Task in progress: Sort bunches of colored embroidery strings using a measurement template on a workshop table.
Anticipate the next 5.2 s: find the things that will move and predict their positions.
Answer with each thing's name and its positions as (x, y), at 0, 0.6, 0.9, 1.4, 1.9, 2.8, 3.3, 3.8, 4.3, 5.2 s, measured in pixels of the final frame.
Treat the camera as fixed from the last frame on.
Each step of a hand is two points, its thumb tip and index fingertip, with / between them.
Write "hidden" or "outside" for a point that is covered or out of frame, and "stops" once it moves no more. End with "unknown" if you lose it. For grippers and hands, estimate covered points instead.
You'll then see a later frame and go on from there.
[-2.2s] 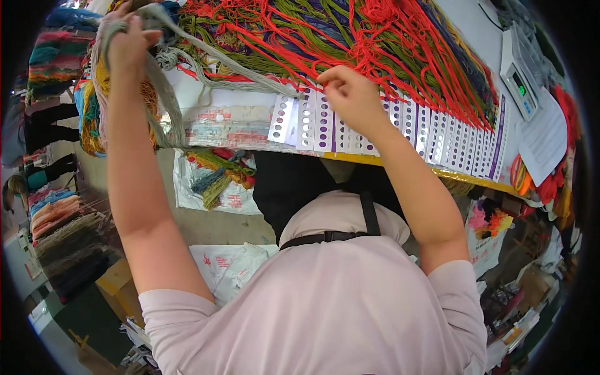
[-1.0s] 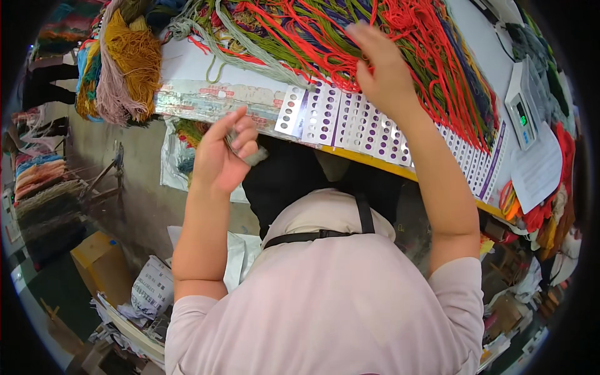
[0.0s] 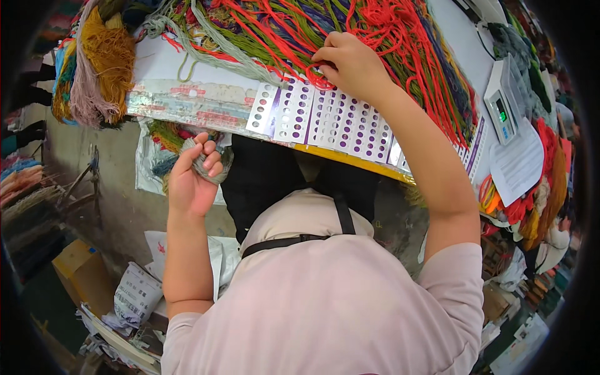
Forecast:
grey-green thread skein: (210, 161) (211, 163) (215, 166) (212, 166) (213, 150) (200, 151) (204, 148) (207, 151) (204, 154) (206, 160)
red embroidery strings: (394, 52) (383, 43) (381, 31) (370, 39) (378, 48) stops
left hand: (198, 147)/(204, 135) (203, 150)/(209, 140) (210, 151)/(215, 143) (209, 153)/(213, 142) (202, 134)/(238, 115) (218, 158)/(223, 115) (213, 145)/(229, 116) (207, 142)/(234, 121) (200, 145)/(229, 123) (194, 150)/(230, 126)
right hand: (326, 65)/(318, 55) (343, 53)/(341, 54) (343, 55)/(330, 48) outside (238, 160)/(238, 156) (246, 168)/(238, 177) (255, 159)/(244, 166) (241, 169)/(233, 160) (235, 180)/(233, 170) (216, 167)/(217, 163)

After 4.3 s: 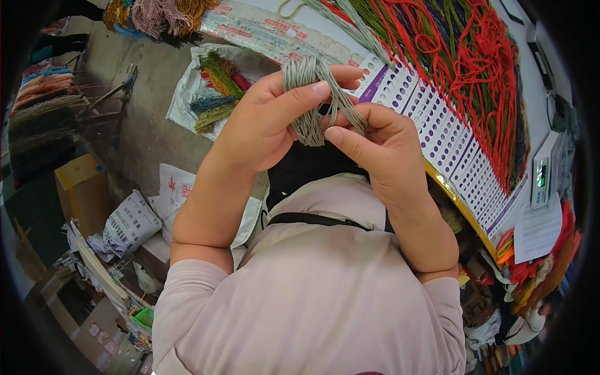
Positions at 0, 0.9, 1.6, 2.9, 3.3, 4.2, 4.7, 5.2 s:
grey-green thread skein: (309, 94) (311, 101) (301, 105) (236, 99) (183, 102) (349, 43) (285, 21) (367, 33)
thin grey-green thread bunch: hidden hidden hidden (472, 163) (542, 252) (480, 124) (461, 110) (473, 129)
left hand: (320, 81)/(349, 74) (310, 84)/(349, 78) (298, 91)/(343, 87) (144, 72)/(140, 79) (95, 79)/(93, 81) (401, 82)/(397, 88) outside/(339, 2) (403, 81)/(409, 70)
right hand: (333, 137)/(332, 125) (322, 114)/(320, 110) (321, 120)/(314, 109) (519, 188)/(514, 186) unknown

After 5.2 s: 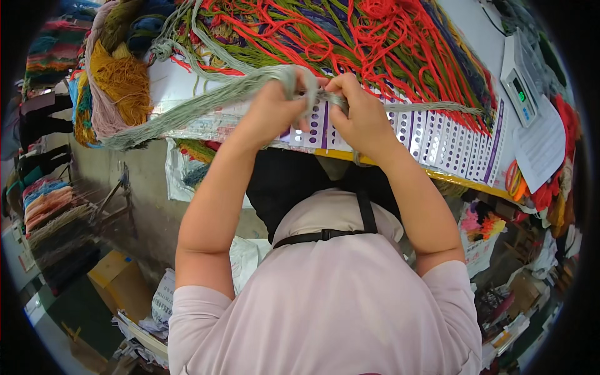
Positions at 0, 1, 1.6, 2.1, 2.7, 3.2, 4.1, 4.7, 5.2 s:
grey-green thread skein: (258, 82) (157, 73) (270, 160) (268, 159) (276, 155) (256, 153) (267, 159) (257, 158) (254, 161)
red embroidery strings: (389, 45) (389, 45) (398, 45) (398, 46) (383, 57) stops
thin grey-green thread bunch: (394, 107) (248, 83) stops
left hand: (310, 102)/(311, 89) (163, 35)/(164, 29) (298, 169)/(311, 172) (276, 153)/(292, 150) (276, 141)/(309, 124) (260, 147)/(288, 129) (261, 152)/(305, 130) (252, 155)/(282, 133) (248, 154)/(278, 131)
right hand: (336, 107)/(336, 90) (335, 91)/(329, 71) (339, 67)/(340, 67) (380, 38)/(376, 29) (302, 163)/(302, 160) (309, 160)/(299, 161) (294, 174)/(296, 176) (307, 167)/(298, 157) (288, 185)/(295, 182)

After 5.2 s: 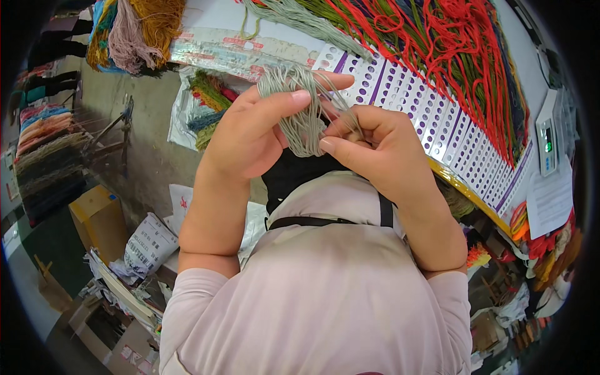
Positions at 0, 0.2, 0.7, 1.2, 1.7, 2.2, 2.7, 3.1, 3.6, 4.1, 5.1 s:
grey-green thread skein: (298, 105) (299, 103) (305, 98) (307, 101) (299, 100) (301, 101) (306, 102) (305, 104) (307, 108) (301, 96) (157, 97)
left hand: (298, 92)/(334, 81) (300, 85)/(335, 76) (322, 124)/(338, 78) (318, 122)/(339, 80) (311, 122)/(331, 78) (306, 106)/(324, 72) (303, 92)/(332, 73) (304, 100)/(331, 78) (307, 114)/(333, 78) (309, 123)/(332, 72) (82, 64)/(90, 53)
right hand: (330, 144)/(335, 144) (330, 144)/(335, 143) (361, 125)/(357, 108) (335, 126)/(336, 124) (347, 119)/(346, 121) (336, 133)/(333, 129) (329, 137)/(332, 130) (339, 128)/(341, 129) (328, 136)/(332, 133) (353, 133)/(351, 127) unknown

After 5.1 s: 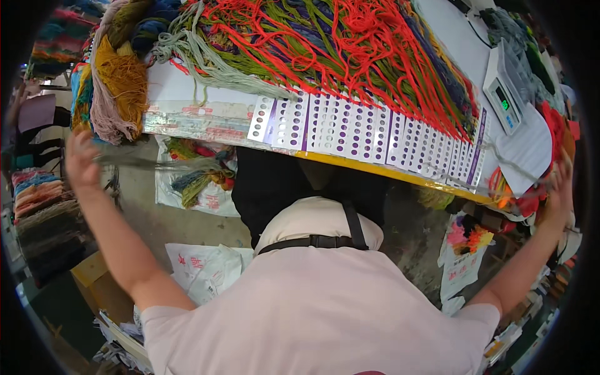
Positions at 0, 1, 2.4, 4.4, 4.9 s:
grey-green thread skein: (141, 162) (260, 99) (265, 95) (264, 134) (266, 140)
thin grey-green thread bunch: (525, 176) (395, 103) (379, 114) (247, 85) (247, 85)
left hand: (74, 136)/(79, 126) (309, 106)/(310, 106) (310, 108)/(301, 102) (284, 136)/(292, 107) (262, 114)/(300, 113)
right hand: (565, 160)/(563, 149) (320, 100)/(323, 102) (331, 106)/(325, 86) (306, 156)/(301, 157) (286, 164)/(287, 149)

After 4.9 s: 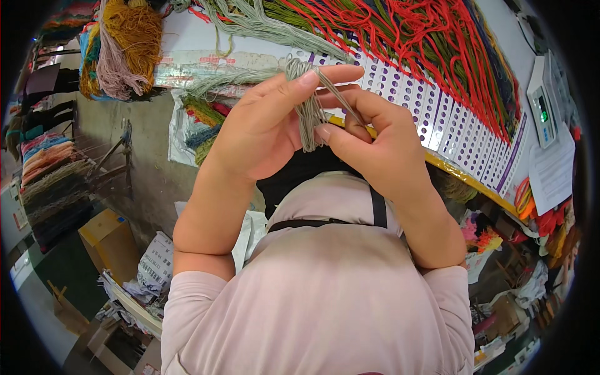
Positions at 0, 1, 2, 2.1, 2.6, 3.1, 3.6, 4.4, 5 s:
grey-green thread skein: (306, 98) (295, 92) (296, 95) (298, 95) (299, 95) (295, 89) (292, 84) (176, 108) (331, 57)
thin grey-green thread bunch: hidden hidden hidden hidden hidden hidden hidden (544, 201) (455, 89)
left hand: (306, 65)/(350, 72) (307, 104)/(331, 71) (292, 79)/(327, 72) (295, 79)/(331, 72) (297, 77)/(339, 78) (291, 75)/(332, 76) (298, 107)/(319, 97) (76, 77)/(74, 82) (368, 75)/(357, 71)
right hand: (328, 132)/(329, 113) (335, 123)/(335, 126) (338, 114)/(328, 97) (331, 120)/(323, 99) (320, 124)/(318, 110) (319, 123)/(324, 125) (345, 104)/(337, 106) unknown

